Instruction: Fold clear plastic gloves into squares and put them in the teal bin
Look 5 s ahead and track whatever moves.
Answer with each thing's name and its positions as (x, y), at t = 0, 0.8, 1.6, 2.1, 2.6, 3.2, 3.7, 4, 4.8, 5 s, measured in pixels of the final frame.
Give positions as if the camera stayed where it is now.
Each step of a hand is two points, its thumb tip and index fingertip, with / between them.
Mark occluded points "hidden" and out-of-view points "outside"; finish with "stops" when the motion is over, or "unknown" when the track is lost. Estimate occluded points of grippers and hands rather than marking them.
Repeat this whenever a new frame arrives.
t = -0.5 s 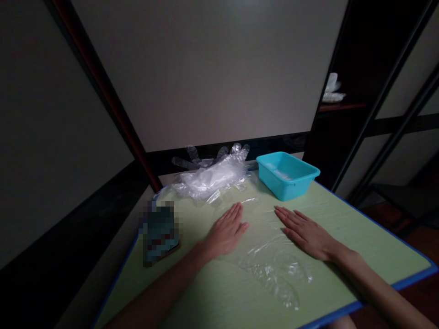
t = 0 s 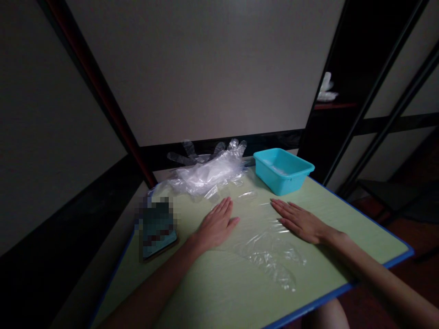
left hand: (238, 219)/(232, 203) (239, 219)/(233, 202) (241, 220)/(234, 202) (247, 219)/(238, 199) (279, 236)/(267, 212) (235, 222)/(230, 205) (249, 242)/(249, 217) (247, 246)/(246, 220) unknown
right hand: (281, 222)/(271, 203) (269, 263)/(268, 222) (283, 278)/(279, 226) (283, 279)/(279, 227) (282, 277)/(277, 228) (284, 278)/(279, 227) (294, 279)/(287, 230) (297, 281)/(288, 230) (281, 224)/(277, 200) (256, 217)/(252, 195)

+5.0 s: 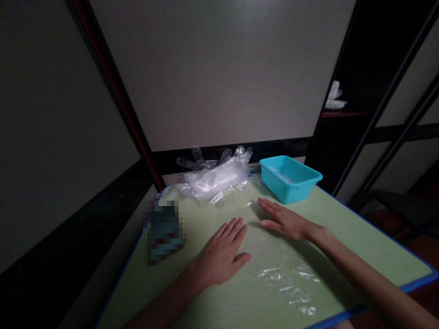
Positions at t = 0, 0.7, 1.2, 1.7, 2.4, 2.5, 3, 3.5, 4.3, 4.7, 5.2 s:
clear plastic glove: (265, 248) (260, 248) (255, 249) (252, 246) (251, 242) (252, 242) (254, 241) (254, 242) (258, 243) stops
left hand: (249, 258)/(248, 229) (249, 258)/(249, 229) (217, 212)/(219, 208) (219, 213)/(224, 207) (221, 211)/(224, 211) (221, 211)/(224, 211) (220, 212)/(224, 210) (220, 210)/(224, 208) (249, 236)/(246, 214) (244, 234)/(242, 214) (261, 218)/(254, 200)
right hand: (262, 225)/(258, 202) (254, 221)/(250, 202) (255, 220)/(249, 202) (260, 200)/(257, 197) (268, 194)/(272, 208) (267, 195)/(274, 211) (266, 201)/(273, 213) (267, 200)/(270, 208) (259, 213)/(253, 200) stops

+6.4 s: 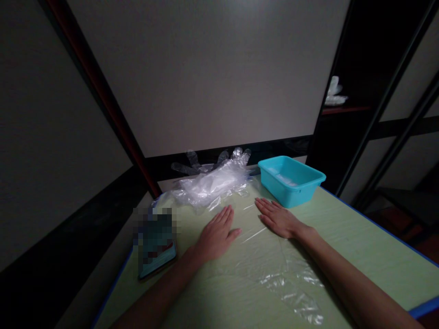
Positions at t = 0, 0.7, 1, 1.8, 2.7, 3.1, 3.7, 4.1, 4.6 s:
left hand: (240, 230)/(235, 210) (241, 231)/(234, 211) (239, 229)/(234, 211) (300, 243)/(287, 220) (243, 241)/(239, 221) (245, 242)/(240, 221) (245, 247)/(238, 220) (306, 258)/(288, 226) (273, 250)/(264, 224)
right hand: (260, 216)/(256, 202) (285, 237)/(278, 214) (289, 235)/(284, 213) (294, 231)/(283, 215) (293, 231)/(284, 212) (282, 287)/(279, 240) (298, 296)/(295, 243) (297, 296)/(293, 243) unknown

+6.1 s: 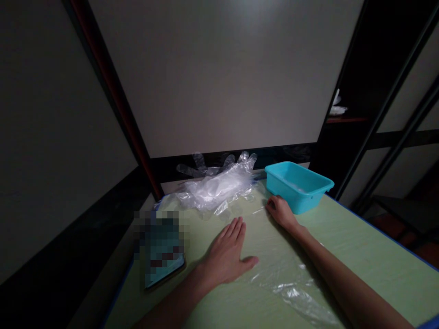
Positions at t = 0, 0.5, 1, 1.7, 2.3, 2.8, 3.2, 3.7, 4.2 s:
clear plastic glove: (264, 256) (264, 257) (263, 256) (265, 256) (267, 258) (267, 259) (268, 261) (270, 262) (273, 262)
right hand: (269, 206)/(267, 207) (271, 205)/(268, 208) (267, 207)/(267, 209) (267, 204)/(269, 205) (266, 218)/(265, 214) (275, 221)/(271, 216) (284, 242)/(275, 234) (267, 239)/(270, 243) (275, 239)/(279, 247)

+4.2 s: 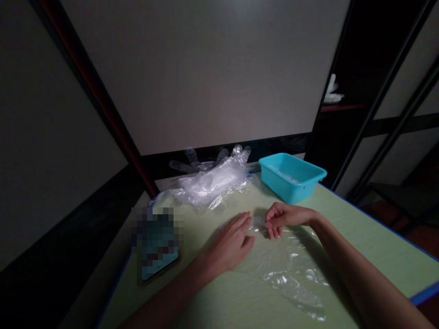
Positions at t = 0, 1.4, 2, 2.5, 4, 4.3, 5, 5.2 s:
clear plastic glove: (265, 251) (264, 254) (260, 253) (260, 252) (256, 234) (256, 234) (259, 239) (260, 240)
left hand: (253, 238)/(255, 219) (270, 238)/(269, 221) (244, 238)/(243, 218) unknown
right hand: (267, 229)/(270, 237) (262, 228)/(272, 238) (263, 228)/(274, 238) (264, 223)/(276, 235) (269, 203)/(266, 199) (269, 206)/(265, 205) (305, 285)/(300, 295) (302, 270)/(274, 255)

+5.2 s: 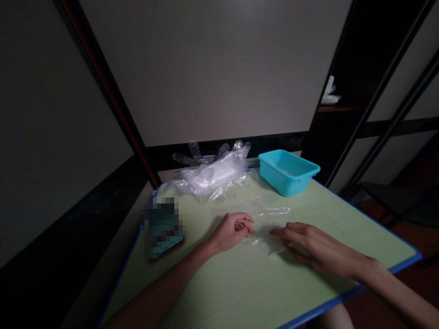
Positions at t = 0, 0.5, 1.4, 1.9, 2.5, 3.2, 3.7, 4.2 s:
clear plastic glove: (257, 225) (250, 220) (240, 224) (241, 224) (244, 224) (237, 244) (244, 257) (240, 254)
left hand: (246, 232)/(255, 226) (243, 230)/(252, 217) (279, 273)/(268, 230) (280, 274)/(268, 231) (245, 261)/(237, 228) (230, 319)/(230, 261) unknown
right hand: (293, 249)/(269, 237) (265, 210)/(264, 188) (264, 214)/(260, 201) (269, 211)/(263, 201) (262, 224)/(254, 212) (269, 254)/(260, 226) (254, 223)/(242, 221) (245, 229)/(232, 230)

